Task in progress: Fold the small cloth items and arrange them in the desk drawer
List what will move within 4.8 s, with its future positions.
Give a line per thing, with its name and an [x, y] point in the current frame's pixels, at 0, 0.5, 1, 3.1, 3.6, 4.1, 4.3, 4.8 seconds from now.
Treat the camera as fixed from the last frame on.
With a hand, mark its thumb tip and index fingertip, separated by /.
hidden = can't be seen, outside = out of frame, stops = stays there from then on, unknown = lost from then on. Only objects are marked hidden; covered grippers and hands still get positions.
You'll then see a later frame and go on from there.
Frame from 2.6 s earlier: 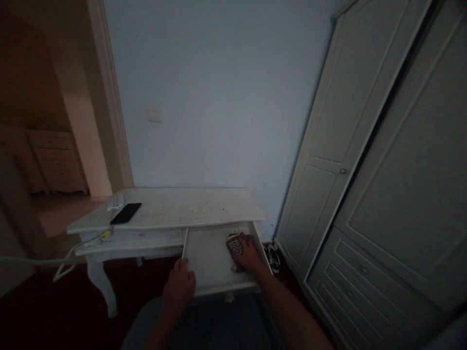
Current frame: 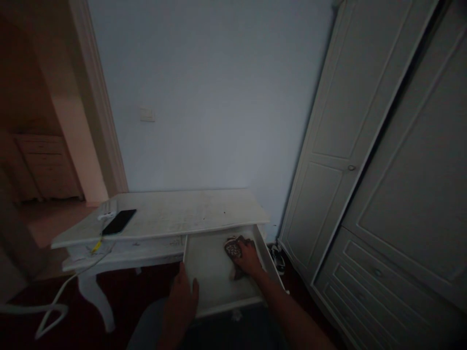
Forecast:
brown and cream patterned cloth: [235, 253] [219, 256] [221, 255] [195, 259] [201, 280] [208, 251] [227, 247] [228, 247]
right hand: [235, 261]/[237, 244] [218, 262]/[221, 246] [219, 265]/[222, 246] [190, 274]/[192, 254] [197, 303]/[194, 290] [207, 255]/[205, 243] [227, 249]/[226, 237] [223, 248]/[229, 235]

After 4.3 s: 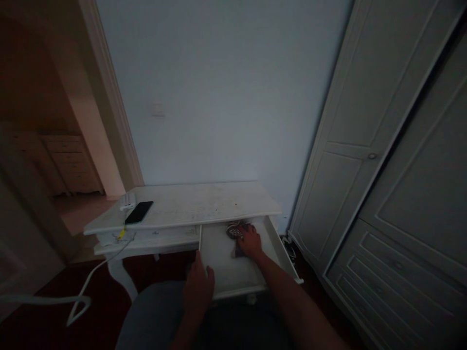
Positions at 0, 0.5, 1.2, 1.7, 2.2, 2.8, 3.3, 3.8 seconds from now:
brown and cream patterned cloth: [239, 236] [240, 236] [221, 267] [225, 263] [231, 240] [250, 248] [212, 255] [251, 262]
right hand: [239, 238]/[238, 226] [235, 237]/[240, 225] [229, 284]/[219, 269] [229, 284]/[220, 264] [227, 241]/[226, 229] [247, 265]/[248, 244] [205, 273]/[203, 266] [254, 275]/[249, 258]

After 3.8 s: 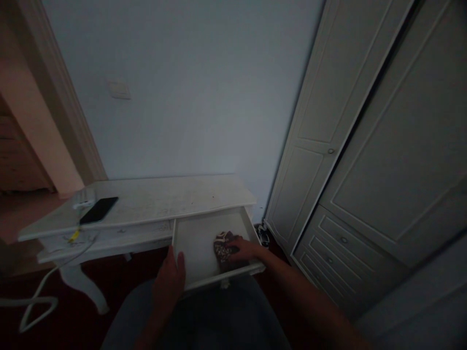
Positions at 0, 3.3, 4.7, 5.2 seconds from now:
brown and cream patterned cloth: [226, 250] [164, 235] [180, 263] [178, 274]
left hand: [180, 255]/[172, 248] [173, 230]/[165, 231] [160, 281]/[174, 258] [170, 288]/[179, 264]
right hand: [229, 262]/[225, 246] [225, 263]/[226, 269] [237, 251]/[238, 256] [236, 253]/[238, 256]

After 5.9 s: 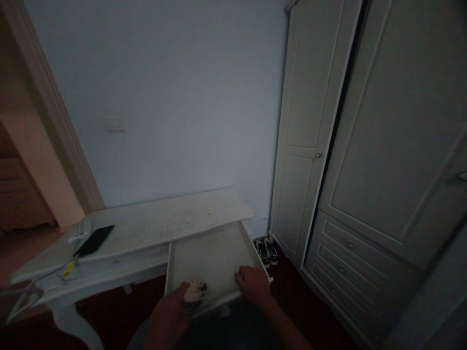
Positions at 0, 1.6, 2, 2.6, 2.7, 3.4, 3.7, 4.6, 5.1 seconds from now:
brown and cream patterned cloth: [191, 296] hidden [234, 295] [188, 328] [188, 321] [231, 295] [217, 305] [209, 309] [230, 300]
right hand: [237, 272]/[240, 277] [239, 270]/[241, 277] [244, 273]/[241, 274] outside/[177, 298] outside/[184, 294] [231, 313]/[223, 272] [217, 313]/[203, 286] [212, 330]/[199, 293] [230, 334]/[223, 283]

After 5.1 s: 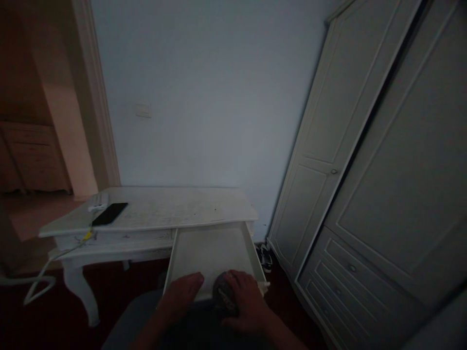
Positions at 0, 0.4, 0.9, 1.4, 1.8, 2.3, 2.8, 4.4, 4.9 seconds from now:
brown and cream patterned cloth: [225, 296] [196, 300] [251, 248] [247, 232] [248, 234] [249, 234] [250, 235] [267, 261] [209, 293]
left hand: [200, 279]/[203, 284] [191, 269]/[200, 276] [203, 286]/[203, 284] unknown
right hand: [222, 327]/[221, 278] [189, 315]/[189, 286] [253, 253]/[258, 235] [246, 234]/[253, 227] [247, 237]/[253, 229] [247, 238]/[254, 230] [248, 239]/[254, 231] [262, 255]/[257, 252] [212, 321]/[205, 278]

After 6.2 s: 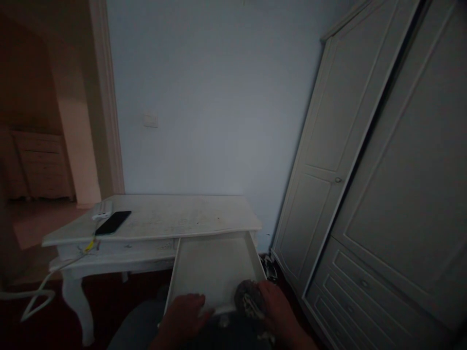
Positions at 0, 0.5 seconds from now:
brown and cream patterned cloth: [251, 302] [220, 309]
left hand: [210, 309]/[202, 311] [201, 319]/[195, 318]
right hand: [261, 318]/[254, 292] [227, 328]/[224, 296]

